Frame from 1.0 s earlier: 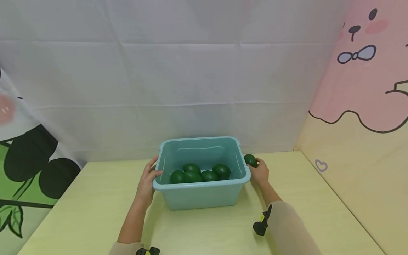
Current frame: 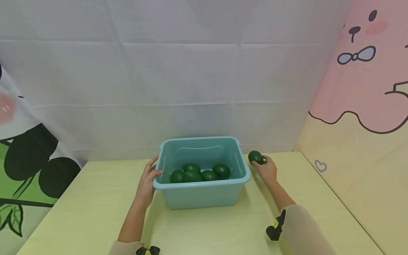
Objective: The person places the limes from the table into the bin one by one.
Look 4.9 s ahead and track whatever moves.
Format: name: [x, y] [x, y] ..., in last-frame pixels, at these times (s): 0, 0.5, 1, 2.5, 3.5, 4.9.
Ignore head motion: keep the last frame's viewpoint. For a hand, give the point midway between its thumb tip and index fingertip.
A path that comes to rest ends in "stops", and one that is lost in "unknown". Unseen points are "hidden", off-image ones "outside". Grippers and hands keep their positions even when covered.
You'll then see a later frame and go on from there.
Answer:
green lime: [256, 157] [259, 152] [260, 146] [241, 137] [230, 140] [211, 142]
right hand: [253, 158] [256, 154] [257, 146] [238, 138] [227, 141] [207, 141]

